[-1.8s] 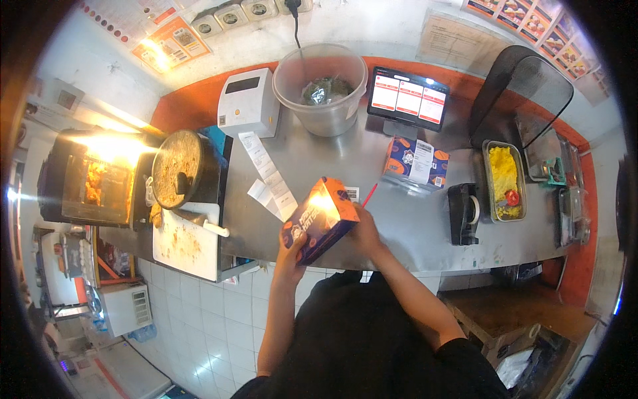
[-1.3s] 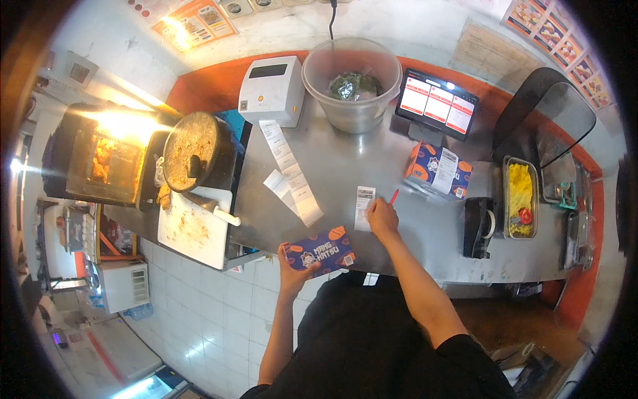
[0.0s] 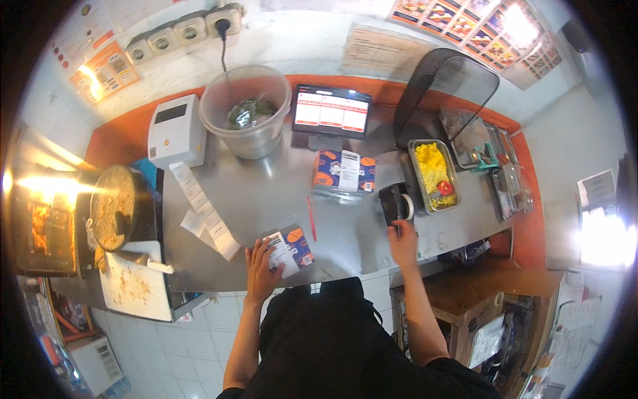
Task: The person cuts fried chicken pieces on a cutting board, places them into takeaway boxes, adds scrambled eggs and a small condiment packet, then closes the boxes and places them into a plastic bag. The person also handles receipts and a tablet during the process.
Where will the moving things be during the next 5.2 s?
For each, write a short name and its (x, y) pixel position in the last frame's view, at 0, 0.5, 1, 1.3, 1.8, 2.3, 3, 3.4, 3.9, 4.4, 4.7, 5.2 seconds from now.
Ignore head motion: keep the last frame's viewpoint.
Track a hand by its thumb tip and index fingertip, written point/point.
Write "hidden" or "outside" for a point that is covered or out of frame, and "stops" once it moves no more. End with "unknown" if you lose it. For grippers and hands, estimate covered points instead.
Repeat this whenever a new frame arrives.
left hand: (281, 266)/(274, 249) (282, 263)/(273, 247) (285, 265)/(277, 247) (288, 265)/(279, 247) (282, 266)/(274, 247) (285, 266)/(275, 247) (287, 271)/(276, 248) (286, 278)/(276, 248) stops
right hand: (386, 229)/(393, 224) (412, 247)/(411, 248) (343, 260)/(345, 259) (305, 249)/(316, 240) (412, 233)/(409, 237) (401, 262)/(403, 263) (303, 235)/(310, 230) (315, 139)/(320, 125) stops

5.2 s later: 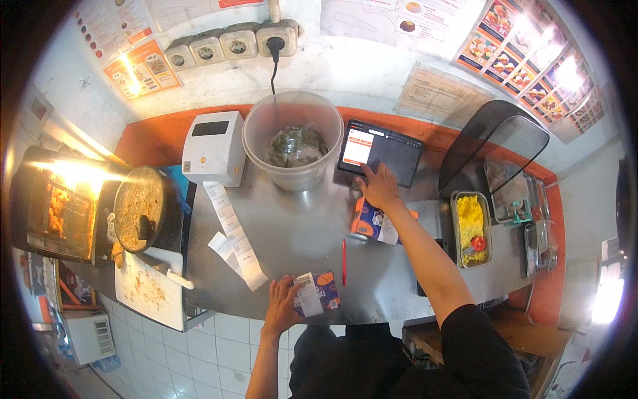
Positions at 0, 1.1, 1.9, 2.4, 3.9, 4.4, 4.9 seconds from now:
small blue and orange takeaway box: (315, 294) (310, 309) (324, 311) (438, 367) (469, 397) stops
large blue and orange takeaway box: (379, 222) (380, 283) (361, 324) (428, 384) outside stops
short white order receipt: (309, 295) (307, 312) (318, 310) (433, 363) outside hidden hidden
clear plastic bag: hidden hidden hidden (493, 396) outside outside outside
left hand: (309, 315)/(301, 285) (308, 331)/(285, 310) (315, 335)/(309, 312) (417, 378)/(429, 354) outside (520, 397)/(518, 384) outside
right hand: (360, 181)/(365, 166) (384, 290)/(388, 271) (371, 330)/(375, 311) (426, 396)/(425, 382) (477, 396)/(477, 391) outside outside

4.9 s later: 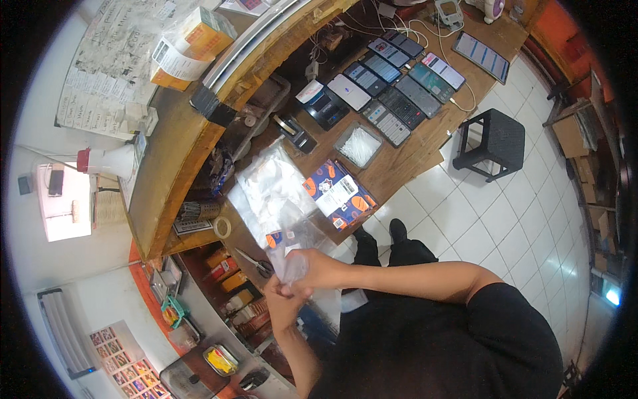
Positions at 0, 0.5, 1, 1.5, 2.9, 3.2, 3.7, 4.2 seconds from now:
small blue and orange takeaway box: (286, 246) (286, 246) (286, 246) (286, 246) (292, 254) (296, 254) (303, 245) hidden
short white order receipt: hidden hidden hidden hidden (293, 253) (297, 254) (300, 239) hidden
clear plastic bag: (304, 261) (277, 254) (278, 266) (247, 273) (269, 317) (266, 341) (275, 359) (257, 378)
black-handled scissors: (255, 263) (255, 263) (255, 263) (255, 263) (255, 263) (255, 263) (257, 251) (211, 311)
left hand: (308, 284)/(296, 271) (254, 281)/(246, 276) (264, 285)/(255, 284) (240, 259)/(218, 240) (256, 350)/(252, 335) (259, 364)/(254, 352) (283, 386)/(275, 373) (283, 393)/(277, 384)
right hand: (290, 291)/(283, 271) (316, 219)/(311, 217) (303, 239)/(298, 235) (244, 235)/(234, 231) (301, 252)/(298, 235) (304, 267)/(312, 261) (278, 261)/(274, 253) (218, 305)/(213, 304)

